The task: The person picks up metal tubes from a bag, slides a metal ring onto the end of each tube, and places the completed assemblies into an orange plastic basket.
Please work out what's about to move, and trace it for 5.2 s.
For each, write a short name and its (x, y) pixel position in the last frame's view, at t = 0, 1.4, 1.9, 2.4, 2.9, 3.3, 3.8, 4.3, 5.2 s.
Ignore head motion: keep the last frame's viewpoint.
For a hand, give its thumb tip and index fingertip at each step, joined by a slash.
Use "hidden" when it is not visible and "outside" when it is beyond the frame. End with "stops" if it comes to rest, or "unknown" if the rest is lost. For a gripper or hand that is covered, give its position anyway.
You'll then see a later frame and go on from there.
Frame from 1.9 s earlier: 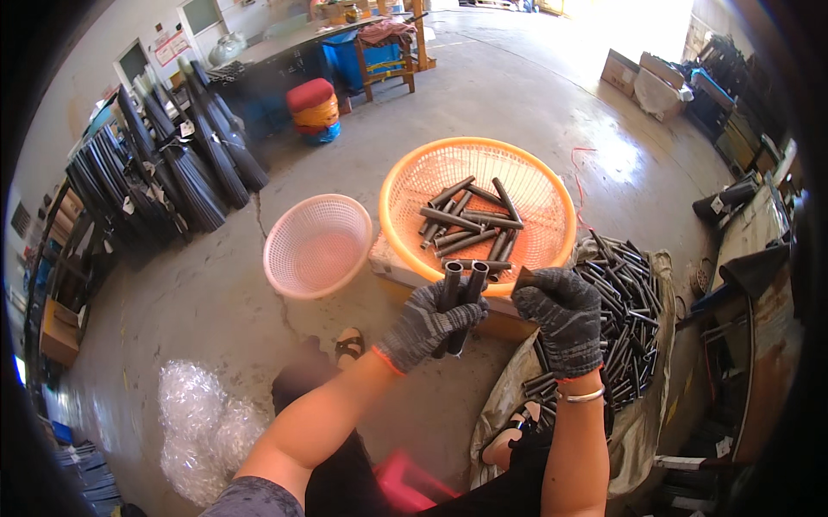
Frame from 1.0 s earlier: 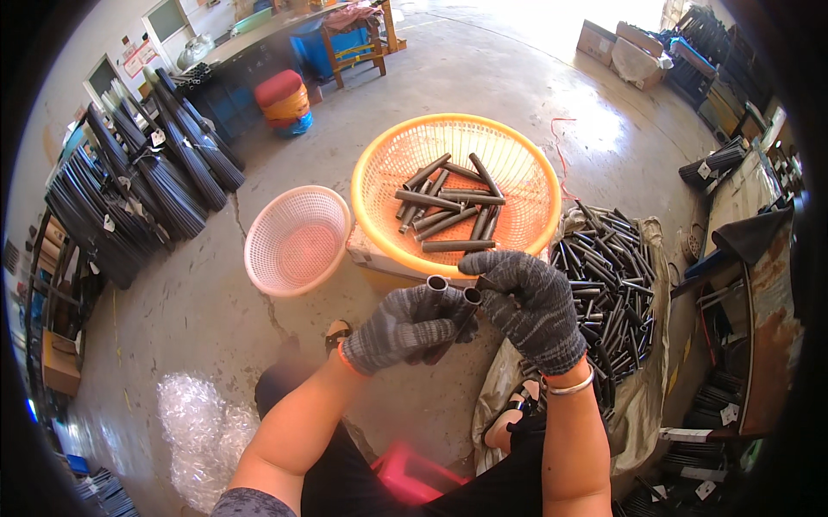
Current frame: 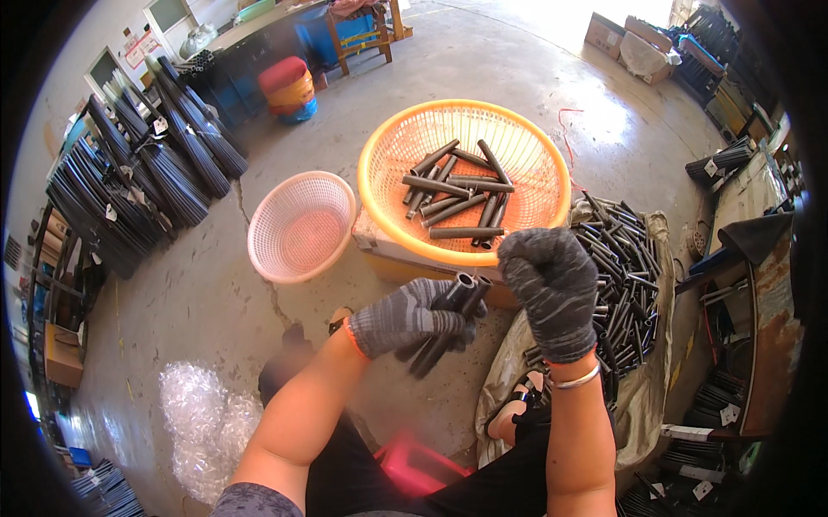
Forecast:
dark metal tube: (437, 314) (435, 272) (434, 276) (451, 299) (437, 286) (460, 303) (436, 296) (443, 301) (454, 212)
dark metal tube: (449, 328) (449, 292) (454, 286) (466, 281) (464, 275) (462, 284) (452, 317) (451, 324) (459, 225)
small flat metal blade: hidden (477, 273) hidden hidden hidden hidden (489, 270) (590, 226) (581, 225)
left hand: (467, 326)/(482, 307) (478, 314)/(467, 265) (477, 312)/(453, 287) (472, 301)/(462, 282) (468, 306)/(462, 273) (473, 299)/(469, 277) (471, 322)/(481, 292) (471, 324)/(485, 299) (393, 205)/(420, 198)
right hand: (509, 262)/(515, 253) (489, 279)/(490, 269) (487, 280)/(487, 267) (489, 281)/(489, 274) (493, 281)/(492, 271) (485, 284)/(484, 275) (502, 264)/(507, 257) (586, 233)/(597, 227) (584, 230)/(591, 225)

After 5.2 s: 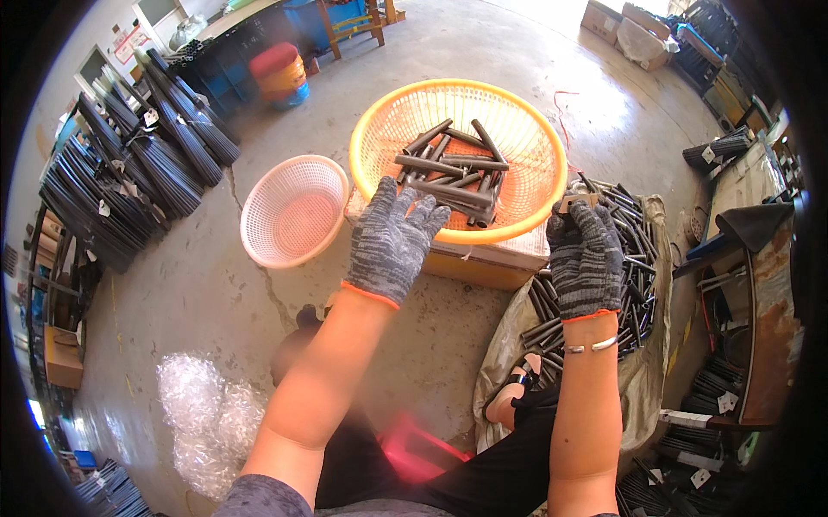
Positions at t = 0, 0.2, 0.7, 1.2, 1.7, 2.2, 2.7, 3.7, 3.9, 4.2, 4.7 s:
dark metal tube: (448, 191) (431, 168) stops
wide dark metal tube: hidden hidden hidden hidden hidden hidden (528, 410) (539, 232) (449, 258) (402, 211) (412, 251)
dark metal tube: hidden hidden hidden hidden hidden (541, 401) (538, 411) (565, 207) (470, 212) (454, 249) (449, 260)
small flat metal blade: (578, 202) (580, 204) (607, 197) (622, 303) hidden hidden hidden hidden hidden hidden (439, 319)
left hand: (384, 183)/(412, 176) (387, 194)/(407, 188) (390, 206)/(403, 201) (360, 208)/(384, 196) (372, 224)/(396, 213) (408, 237)/(420, 228) (417, 245)/(428, 237) (462, 250)/(475, 230) (455, 249)/(474, 228) (424, 227)/(423, 206) (449, 254)/(452, 240)
right hand: (581, 207)/(588, 202) (581, 211)/(589, 205) (609, 204)/(613, 198) (625, 303)/(627, 303) (539, 419)/(544, 416) (536, 404)/(550, 397) (518, 418)/(523, 417) (543, 281)/(545, 268) (453, 285)/(454, 275) (459, 312)/(454, 298) (449, 323)/(448, 309)

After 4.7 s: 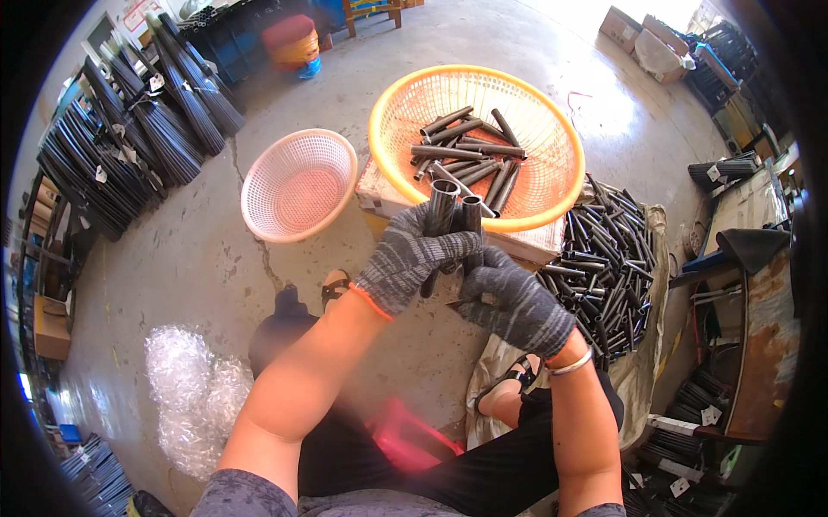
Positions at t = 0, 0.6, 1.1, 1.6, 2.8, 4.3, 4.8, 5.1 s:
wide dark metal tube: (436, 233) (453, 245) (468, 250) (455, 249) (459, 273) (456, 211) (454, 236) (471, 242)
dark metal tube: (472, 246) (468, 271) (495, 240) (468, 277) (436, 312) (417, 241) (432, 243) (450, 259)
small flat metal blade: (457, 305) (514, 237) (504, 235) (514, 234) (618, 205) (506, 239) (496, 214) (503, 231)
left hand: (475, 239)/(477, 225) (480, 274)/(487, 242) (490, 271)/(493, 243) (483, 275)/(493, 242) (477, 300)/(489, 268) (457, 230)/(449, 192) (468, 261)/(459, 228) (470, 269)/(473, 229)
right hand: (466, 310)/(467, 296) (515, 252)/(517, 237) (510, 247)/(512, 237) (519, 238)/(522, 233) (614, 213)/(620, 209) (508, 239)/(507, 241) (512, 244)/(516, 226) (504, 246)/(511, 236)

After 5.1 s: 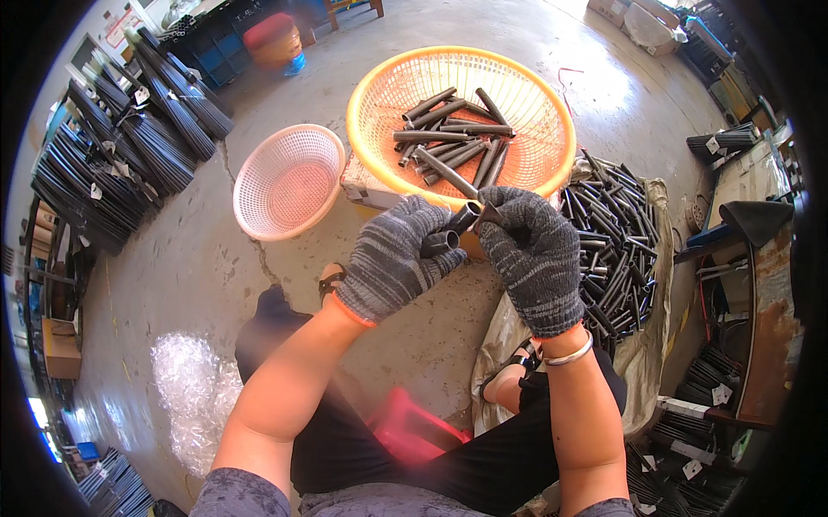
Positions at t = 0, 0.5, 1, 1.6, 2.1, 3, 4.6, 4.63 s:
wide dark metal tube: (454, 226) (454, 229) (457, 239) (464, 259) (458, 266) (394, 211) (429, 130) (429, 130)
dark metal tube: (433, 246) (440, 253) (453, 260) (437, 256) (440, 256) (373, 219) (452, 178) (452, 178)
small flat metal blade: (484, 212) hidden hidden (493, 220) (567, 183) (592, 183) stops
left hand: (455, 254)/(455, 213) (449, 250)/(456, 221) (456, 254)/(458, 232) (466, 276)/(487, 240) (465, 280)/(480, 254) (389, 180)/(393, 184) (385, 165)/(383, 144) (377, 162)/(379, 140)
right hand: (487, 228)/(493, 217) (490, 229)/(489, 217) (486, 230)/(488, 223) (505, 215)/(511, 212) (561, 190)/(569, 185) (597, 189)/(604, 181) (585, 188)/(595, 181) (585, 188)/(595, 181)

